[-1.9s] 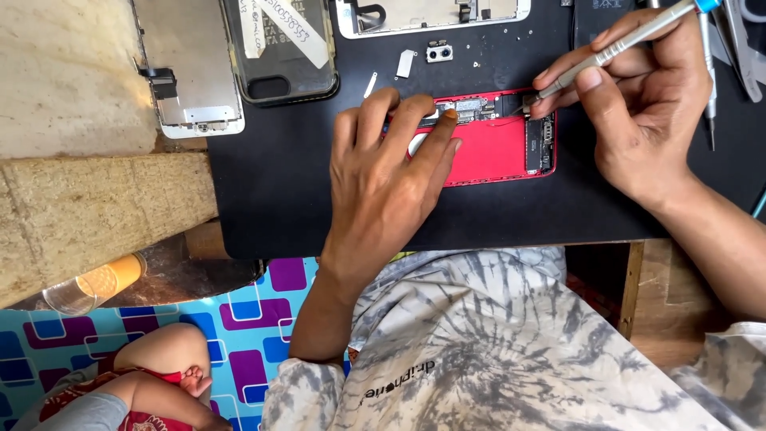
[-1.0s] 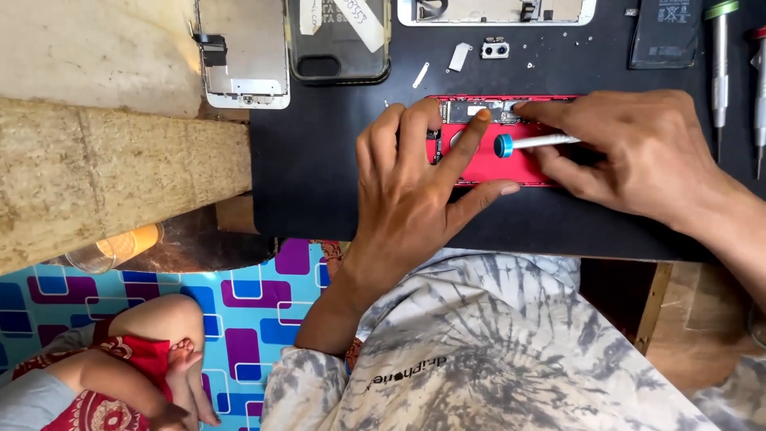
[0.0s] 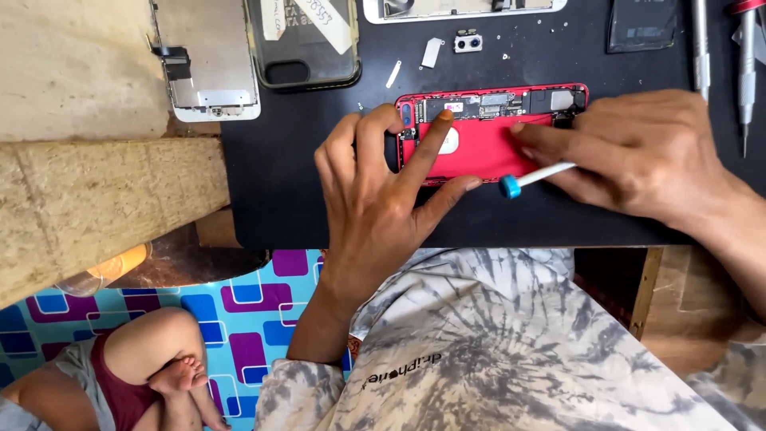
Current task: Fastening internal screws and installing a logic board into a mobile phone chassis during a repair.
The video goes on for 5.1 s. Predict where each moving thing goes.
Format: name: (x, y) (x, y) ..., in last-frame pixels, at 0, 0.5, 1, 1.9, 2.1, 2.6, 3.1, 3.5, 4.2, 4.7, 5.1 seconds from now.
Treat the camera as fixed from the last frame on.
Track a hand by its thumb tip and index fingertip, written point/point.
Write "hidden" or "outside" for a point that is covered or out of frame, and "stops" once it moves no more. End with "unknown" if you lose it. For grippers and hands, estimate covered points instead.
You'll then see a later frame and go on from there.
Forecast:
blue-capped silver screwdriver: (567, 165) (532, 172) (533, 169) (520, 170) (518, 171) (525, 169) (531, 165) (529, 168) (572, 154) (594, 137) (587, 127)
left hand: (481, 174)/(449, 120) (475, 169)/(449, 116) (470, 166)/(449, 116) (458, 161)/(446, 118) stops
right hand: (544, 150)/(525, 130) (534, 151)/(501, 121) (518, 155)/(499, 113) (518, 161)/(498, 112) (518, 162)/(496, 113) (515, 157)/(498, 110) (508, 152)/(495, 112) (510, 153)/(494, 112) (540, 132)/(530, 114) (546, 119)/(545, 105) (529, 119)/(540, 101)

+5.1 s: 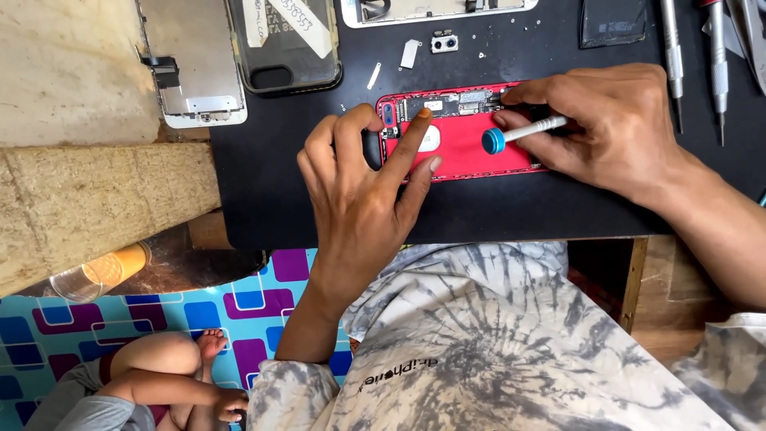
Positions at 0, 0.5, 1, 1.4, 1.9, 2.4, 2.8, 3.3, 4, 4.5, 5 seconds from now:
blue-capped silver screwdriver: (559, 121) outside (700, 37) (683, 59) stops
left hand: (435, 157)/(428, 116) (438, 159)/(434, 112) (452, 148)/(434, 108) (490, 153)/(476, 102) (487, 150)/(476, 99) (483, 145)/(477, 99) (472, 118)/(475, 111) (480, 105)/(481, 110) (486, 98)/(481, 104) (489, 91)/(483, 102) (491, 93)/(482, 95)
right hand: (506, 116)/(515, 97) outside/(721, 5) (668, 57)/(681, 31) (523, 130)/(515, 105) (522, 132)/(511, 117) (520, 128)/(515, 114) (529, 108)/(541, 102) (527, 116)/(532, 107) (524, 120)/(519, 109) (526, 121)/(516, 107) (523, 124)/(513, 106)

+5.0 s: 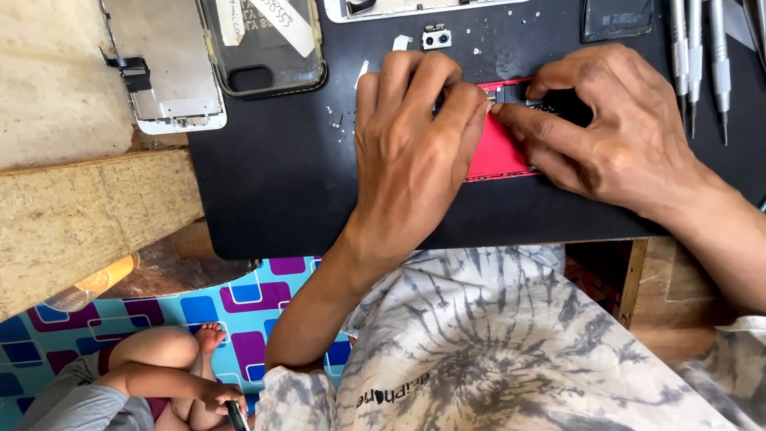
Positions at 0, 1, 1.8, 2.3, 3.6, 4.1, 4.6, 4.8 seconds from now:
left hand: (484, 97)/(474, 100) (472, 109)/(473, 97) (477, 109)/(483, 93) (476, 113)/(481, 105) (468, 135)/(466, 109) (472, 130)/(477, 94) stops

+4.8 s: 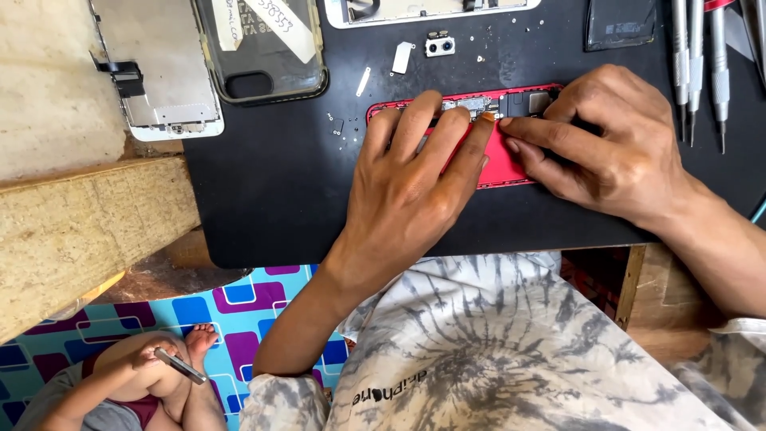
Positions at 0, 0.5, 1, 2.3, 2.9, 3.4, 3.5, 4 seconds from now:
left hand: (479, 142)/(482, 114) (467, 145)/(482, 118) (469, 143)/(480, 119) (462, 142)/(478, 120) (469, 147)/(478, 125) stops

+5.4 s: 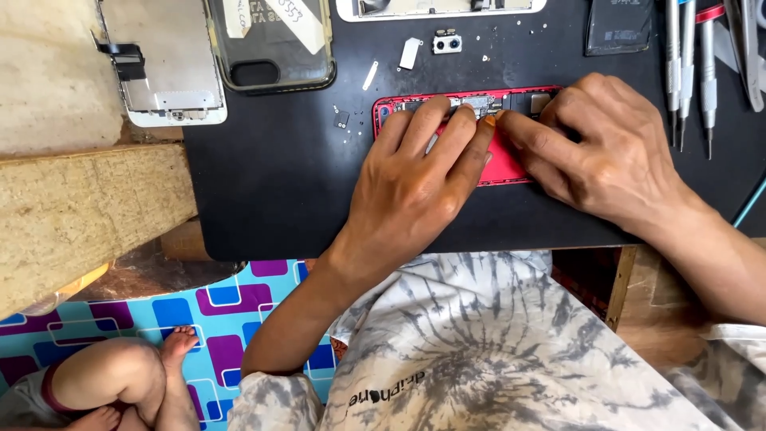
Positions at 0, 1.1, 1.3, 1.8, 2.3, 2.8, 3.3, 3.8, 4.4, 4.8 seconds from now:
red-capped silver screwdriver: (709, 81) (709, 81) (709, 81) (709, 81) (673, 79) (628, 76) (617, 77) (613, 82) (616, 80) (613, 86)
left hand: (475, 145)/(483, 120) (477, 143)/(485, 114) (482, 151)/(486, 117) (493, 158)/(505, 111) (482, 150)/(490, 123) stops
right hand: (525, 132)/(506, 115) (571, 106)/(557, 98) (700, 47)/(667, 40) (729, 57)/(739, 37) outside/(731, 61) (560, 93)/(619, 68) (550, 100)/(607, 72) (545, 101)/(601, 77) (549, 101)/(606, 77) (545, 104)/(602, 82)

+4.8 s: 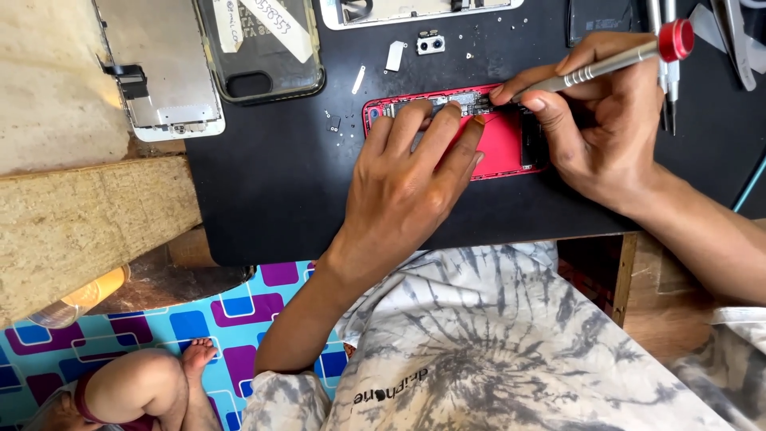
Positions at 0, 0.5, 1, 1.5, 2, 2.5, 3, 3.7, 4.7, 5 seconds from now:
red-capped silver screwdriver: (586, 73) (593, 68) (590, 70) (602, 52) (593, 63) (589, 65) (585, 61) (583, 60) (592, 58) (585, 63)
left hand: (471, 146)/(472, 120) (472, 147)/(475, 118) (472, 147)/(477, 117) (467, 143)/(475, 107) (469, 145)/(477, 108) (471, 143)/(475, 108) (474, 153)/(475, 110) (489, 160)/(470, 112) (508, 175)/(481, 112) (507, 175)/(479, 115)
right hand: (528, 97)/(580, 71) (534, 92)/(585, 66) (536, 88)/(588, 64) (547, 77)/(598, 44) (537, 90)/(585, 63) (533, 88)/(583, 60) (527, 86)/(579, 58) (525, 89)/(576, 59) (532, 79)/(586, 51) (523, 87)/(579, 60)

